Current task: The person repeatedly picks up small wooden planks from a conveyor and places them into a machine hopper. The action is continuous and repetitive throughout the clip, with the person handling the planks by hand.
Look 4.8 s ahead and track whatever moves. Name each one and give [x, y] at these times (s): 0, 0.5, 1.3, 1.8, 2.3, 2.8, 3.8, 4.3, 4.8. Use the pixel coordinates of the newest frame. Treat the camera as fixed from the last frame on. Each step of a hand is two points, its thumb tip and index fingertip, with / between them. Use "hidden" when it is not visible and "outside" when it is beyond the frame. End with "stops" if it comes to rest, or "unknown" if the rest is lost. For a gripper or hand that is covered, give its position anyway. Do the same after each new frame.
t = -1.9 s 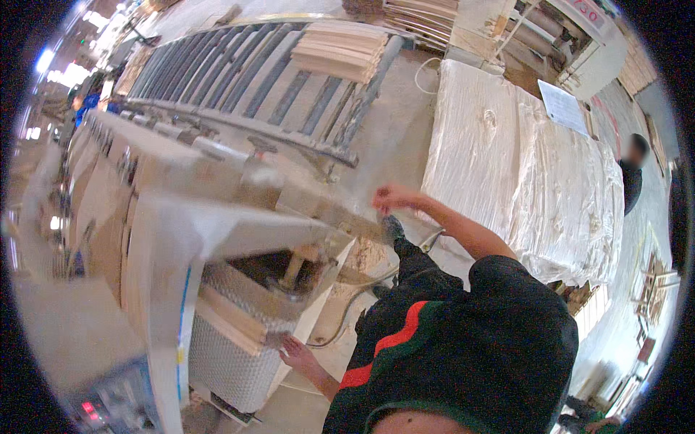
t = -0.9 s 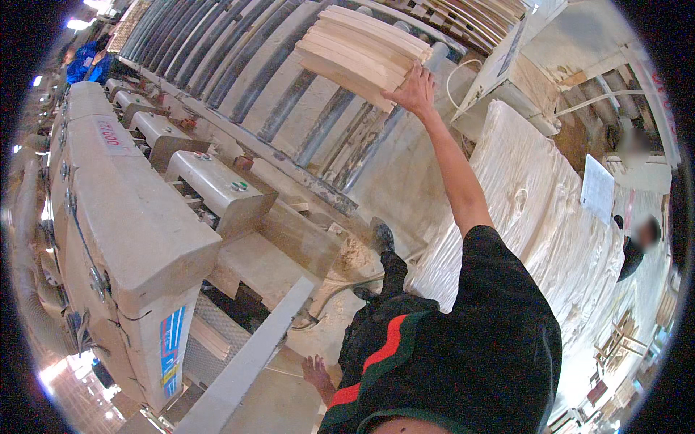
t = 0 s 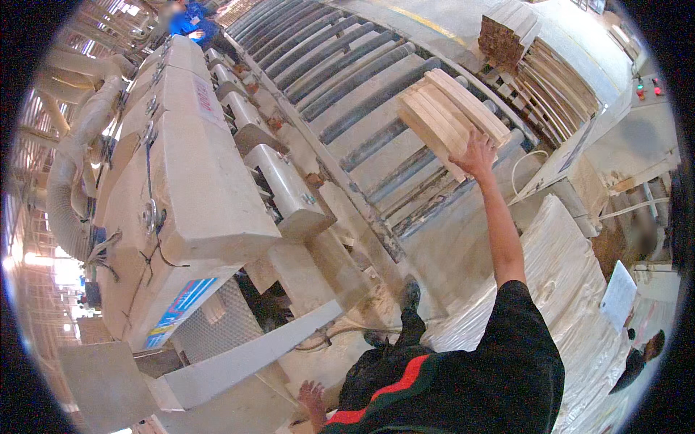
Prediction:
bundle of light wooden planks: [441, 120] [436, 185] [246, 363] [242, 348] [239, 348] [234, 337] [211, 320] stops
left hand: [304, 387]/[304, 381] [318, 357]/[320, 352] [240, 376]/[248, 356] [255, 377]/[262, 364] [242, 374]/[250, 363] [238, 369]/[245, 358] [274, 360]/[286, 357] [299, 364]/[305, 359] [307, 378]/[311, 372]
right hand: [452, 157]/[474, 125] [464, 235]/[472, 200] [271, 401]/[273, 372] [253, 376]/[259, 355] [259, 370]/[259, 353] [263, 359]/[261, 345] [359, 339]/[363, 334] [480, 158]/[489, 147] [474, 126]/[489, 116]

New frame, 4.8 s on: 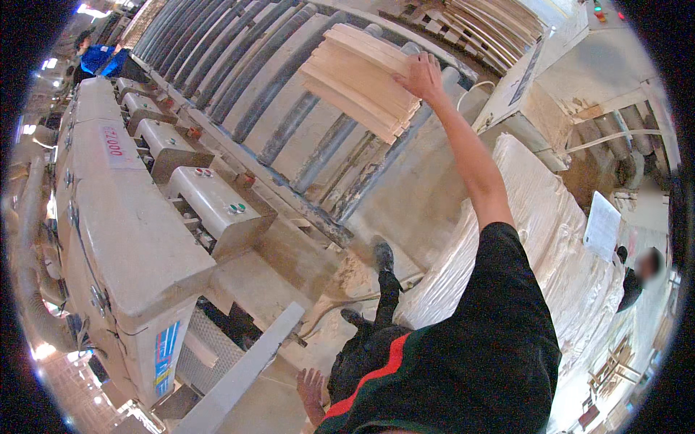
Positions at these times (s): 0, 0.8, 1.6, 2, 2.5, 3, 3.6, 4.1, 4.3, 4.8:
bundle of light wooden planks: [369, 56] [375, 63] [364, 52] [362, 54] [368, 55] [369, 57] [379, 62] [368, 69] [361, 74] [362, 71]
right hand: [395, 77]/[411, 62] [382, 93]/[400, 75] [384, 84]/[395, 48] [381, 86]/[397, 50] [380, 74]/[399, 53] [392, 73]/[400, 59] [390, 71]/[402, 57] [386, 82]/[399, 56] [372, 99]/[387, 58] [372, 102]/[386, 64]

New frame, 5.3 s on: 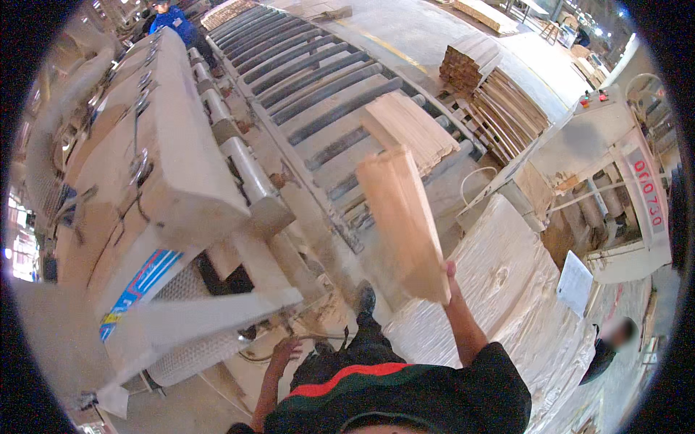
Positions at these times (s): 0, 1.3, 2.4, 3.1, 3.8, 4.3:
bundle of light wooden planks: [402, 222] [197, 324] [180, 308] [180, 308] [180, 308] hidden
light wooden plank: hidden hidden hidden hidden [432, 102] [424, 117]
right hand: [447, 260]/[422, 258] [196, 350]/[202, 327] [272, 357]/[273, 345] [443, 167]/[445, 168] [448, 125]/[451, 131] [438, 139]/[442, 137]

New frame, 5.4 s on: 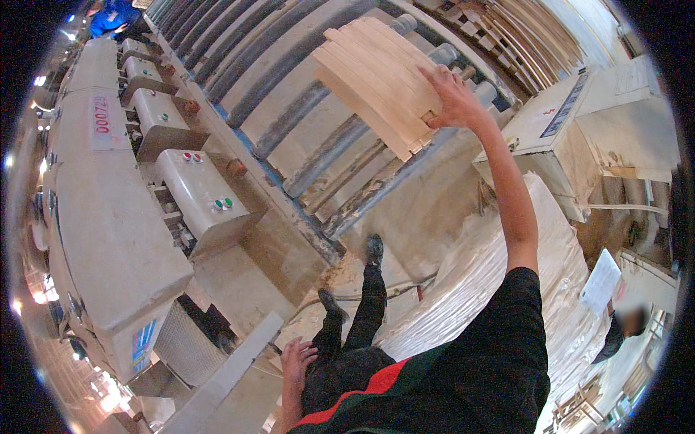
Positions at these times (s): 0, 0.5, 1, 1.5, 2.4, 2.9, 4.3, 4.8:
bundle of light wooden planks: [389, 67] [388, 62] [386, 64] [385, 63] [402, 77] [432, 92] [400, 75] [413, 80]
right hand: [435, 121]/[422, 65] [432, 110]/[425, 56] [419, 108]/[426, 55] [422, 110]/[429, 58] [444, 137]/[453, 81] [508, 137]/[508, 134] [445, 145]/[456, 89] [458, 141]/[459, 92]

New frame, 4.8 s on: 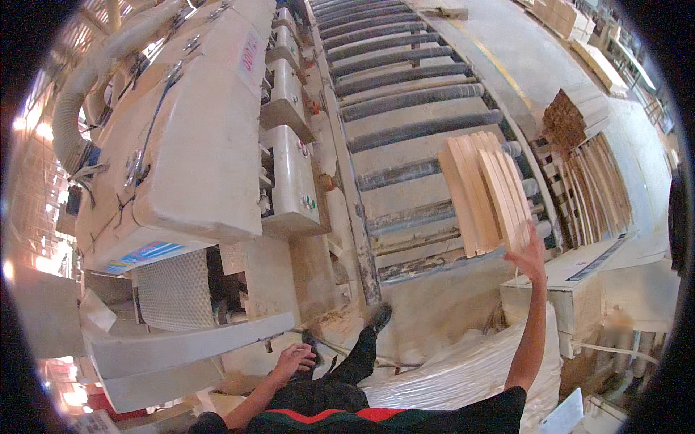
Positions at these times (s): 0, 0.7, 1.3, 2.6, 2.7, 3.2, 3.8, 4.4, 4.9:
bundle of light wooden planks: [504, 197] [237, 420] [174, 326] [182, 294] [175, 298] [169, 289] [173, 281] [171, 280] hidden
left hand: [306, 350]/[309, 349] [238, 413]/[259, 379] [196, 345]/[208, 334] [200, 303]/[213, 301] [190, 310]/[205, 307] [189, 291]/[182, 286] [192, 286]/[187, 277] [220, 330]/[210, 318] [276, 368]/[277, 358]
right hand: [512, 256]/[529, 220] outside/[304, 427] [192, 347]/[198, 330] [201, 315]/[208, 299] [197, 314]/[204, 299] [196, 311]/[198, 300] [198, 295]/[197, 283] [215, 337]/[213, 326] [394, 321]/[412, 312]

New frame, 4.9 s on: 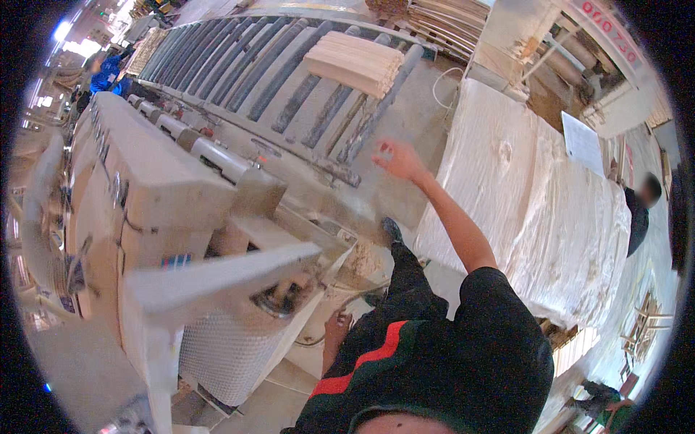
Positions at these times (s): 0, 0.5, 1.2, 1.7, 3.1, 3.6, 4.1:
light wooden plank: hidden [340, 78] [336, 92] stops
bundle of light wooden planks: [350, 63] [350, 63] [350, 63] [350, 63] [343, 66] [346, 67] [381, 201]
left hand: [351, 318]/[344, 311] [349, 306]/[342, 306] [355, 310]/[350, 310] [354, 314]/[350, 314] [358, 314]/[353, 312] [358, 311]/[352, 306] [368, 286]/[355, 265]
right hand: [374, 161]/[378, 147] [366, 85]/[375, 69] [360, 115]/[367, 96] [358, 94]/[371, 71] [366, 94]/[379, 62] [362, 95]/[371, 65] [431, 248]/[406, 202]

